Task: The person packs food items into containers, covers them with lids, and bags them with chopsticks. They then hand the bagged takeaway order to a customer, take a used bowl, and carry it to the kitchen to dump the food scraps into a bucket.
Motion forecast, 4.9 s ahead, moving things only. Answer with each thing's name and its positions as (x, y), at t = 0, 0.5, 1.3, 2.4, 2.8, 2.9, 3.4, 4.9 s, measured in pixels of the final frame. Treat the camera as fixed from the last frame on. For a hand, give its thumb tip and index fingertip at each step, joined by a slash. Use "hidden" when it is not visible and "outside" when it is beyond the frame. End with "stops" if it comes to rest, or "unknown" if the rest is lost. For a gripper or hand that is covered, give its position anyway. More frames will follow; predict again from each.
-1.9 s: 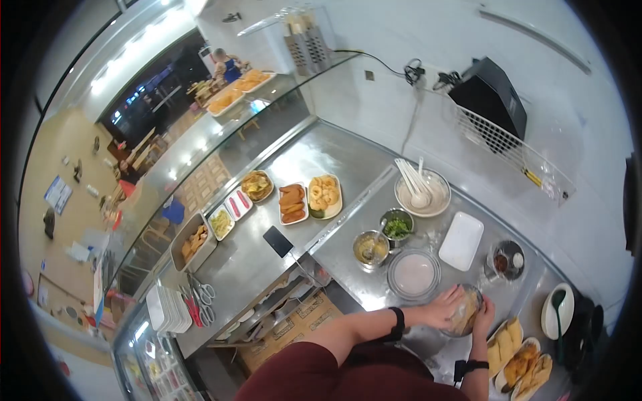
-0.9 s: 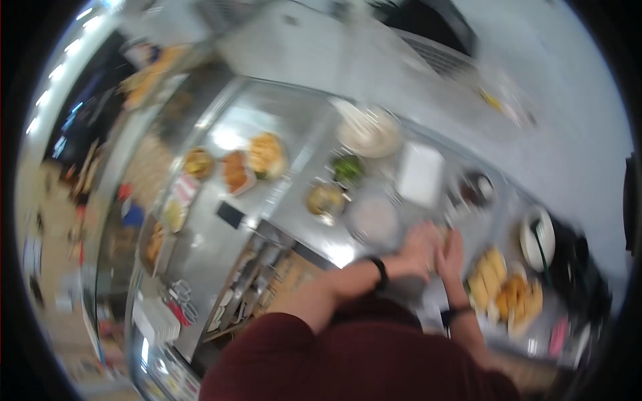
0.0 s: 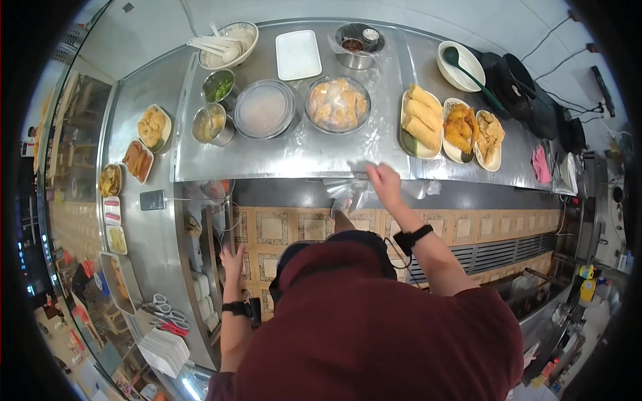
clear plastic bag: (351, 190) (344, 199) (262, 294) (249, 303) (233, 295) (223, 294) (227, 299) (245, 248)
left hand: (243, 247)/(227, 244) (249, 321)/(245, 318) (257, 294)/(237, 280) (233, 283)/(231, 280) (237, 287)/(236, 280) (228, 279)/(233, 273) (217, 293)/(189, 280) (218, 276)/(207, 252)
right hand: (365, 172)/(369, 171) (319, 187)/(321, 187) (254, 277)/(258, 276) (258, 276)/(252, 257) (239, 289)/(229, 259) (234, 295)/(220, 267) (235, 265)/(227, 239) (276, 134)/(277, 136)

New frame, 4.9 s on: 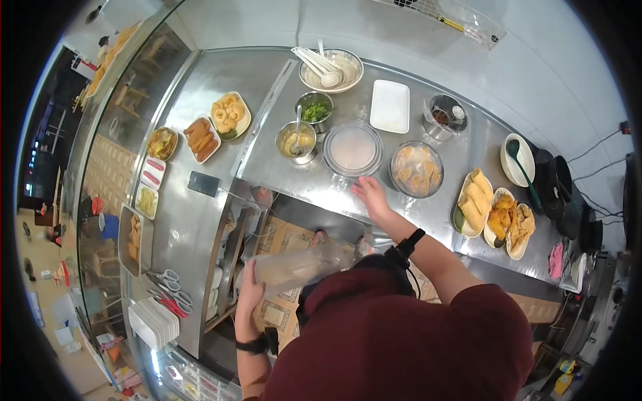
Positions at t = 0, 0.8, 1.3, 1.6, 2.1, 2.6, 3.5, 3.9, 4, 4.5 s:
lidded round black container of pale soup: (352, 149) (320, 222) (274, 194) (310, 158) (347, 174) stops
clear plastic bag: (296, 269) (255, 217) (291, 238) (324, 206) (347, 187) (339, 174) (359, 157) (360, 150) (350, 156) (337, 165)
left hand: (259, 284)/(255, 259) (286, 233)/(271, 198) (195, 309)/(201, 272) (256, 195)/(270, 178) (344, 204)/(365, 206) (305, 205)/(313, 204) (339, 162)/(334, 134) (348, 192)/(342, 172) (339, 175)/(330, 153) (309, 138)/(302, 137)
right hand: (360, 179)/(358, 180) (349, 229)/(345, 226) (322, 207)/(318, 203) (364, 176)/(359, 176) (373, 187)/(375, 187) (380, 182)/(378, 175) (438, 190)/(436, 193) (375, 175)/(371, 167) (361, 183)/(356, 177) (363, 194)/(373, 197)

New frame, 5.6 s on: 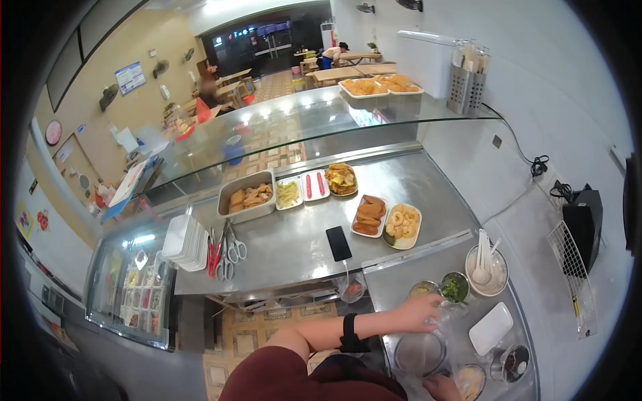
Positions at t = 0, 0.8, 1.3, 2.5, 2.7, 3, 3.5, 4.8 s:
lidded round black container of yellow food: (468, 382) (468, 382) (468, 382) (472, 400) (503, 387) (498, 348) (431, 347) (441, 349)
clear plastic bag: (426, 351) (431, 359) (431, 359) (453, 359) (456, 363) (447, 351) (445, 352) (454, 355)
left hand: (434, 326)/(437, 315) (413, 236)/(432, 220) (440, 314)/(452, 283) (424, 343)/(438, 336) (449, 328)/(455, 325) (473, 307)/(476, 306) (460, 333)/(479, 303) (466, 338)/(478, 325)
right hand: (424, 383)/(428, 384) (561, 370)/(558, 353) (467, 385)/(462, 381) outside outside (500, 385)/(499, 388) (440, 374)/(442, 378) (497, 388)/(500, 388)

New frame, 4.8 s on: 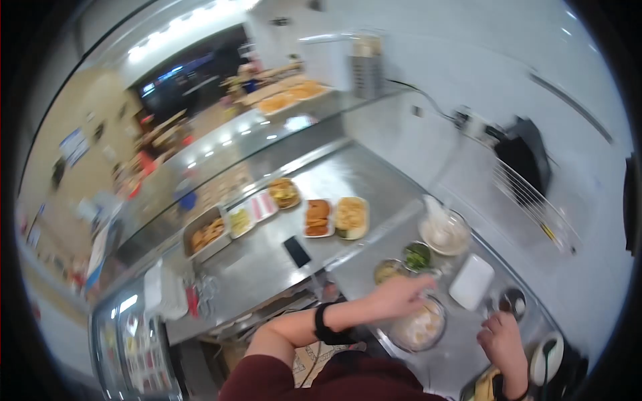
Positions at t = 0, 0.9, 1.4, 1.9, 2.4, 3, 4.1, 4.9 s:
orange and clear chopstick packets: hidden hidden hidden (373, 43) (369, 37) (367, 58) (347, 35) (319, 196)
left hand: (423, 300)/(430, 285) (313, 236)/(320, 230) (286, 226)/(294, 222) (288, 222)/(296, 218) (280, 225)/(287, 222) (276, 231)/(283, 228) (204, 211)/(221, 188) (307, 227)/(324, 229)
right hand: (482, 338)/(485, 336) (353, 65)/(362, 70) (353, 52)/(364, 47) (370, 32)/(376, 31) outside/(364, 1) (346, 41)/(356, 40) (351, 4)/(356, 6) (309, 153)/(315, 152)

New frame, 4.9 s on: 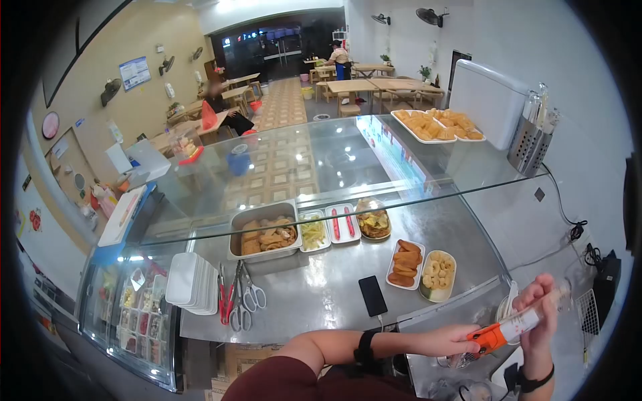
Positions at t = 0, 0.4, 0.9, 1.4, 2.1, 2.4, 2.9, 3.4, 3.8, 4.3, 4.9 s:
orange and clear chopstick packets: (515, 326) (530, 381) hidden hidden outside stops
left hand: (479, 346)/(482, 344) outside/(503, 383) outside/(510, 382) outside (479, 391)/(484, 390) (487, 389)/(492, 388) outside outside outside outside (493, 386)/(487, 388)
right hand: (552, 298)/(538, 279) (547, 377)/(545, 366) unknown

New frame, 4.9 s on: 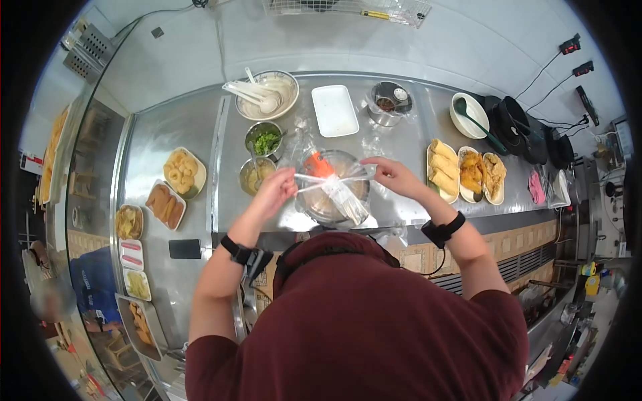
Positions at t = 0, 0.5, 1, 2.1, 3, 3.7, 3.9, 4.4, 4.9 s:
lidded round black container of yellow food: (334, 185) (334, 185) (334, 185) (250, 339) hidden hidden hidden hidden hidden
clear plastic bag: (334, 187) (339, 192) (341, 182) outside hidden hidden hidden hidden hidden
orange and clear chopstick packets: (336, 187) (336, 187) (336, 187) (245, 356) hidden hidden hidden hidden hidden
left hand: (292, 165)/(289, 175) (336, 164)/(326, 154) (317, 169)/(305, 165) (231, 330)/(222, 269) unknown
right hand: (377, 177)/(363, 159) (339, 168)/(340, 120) (355, 176)/(355, 163) outside/(99, 394) unknown

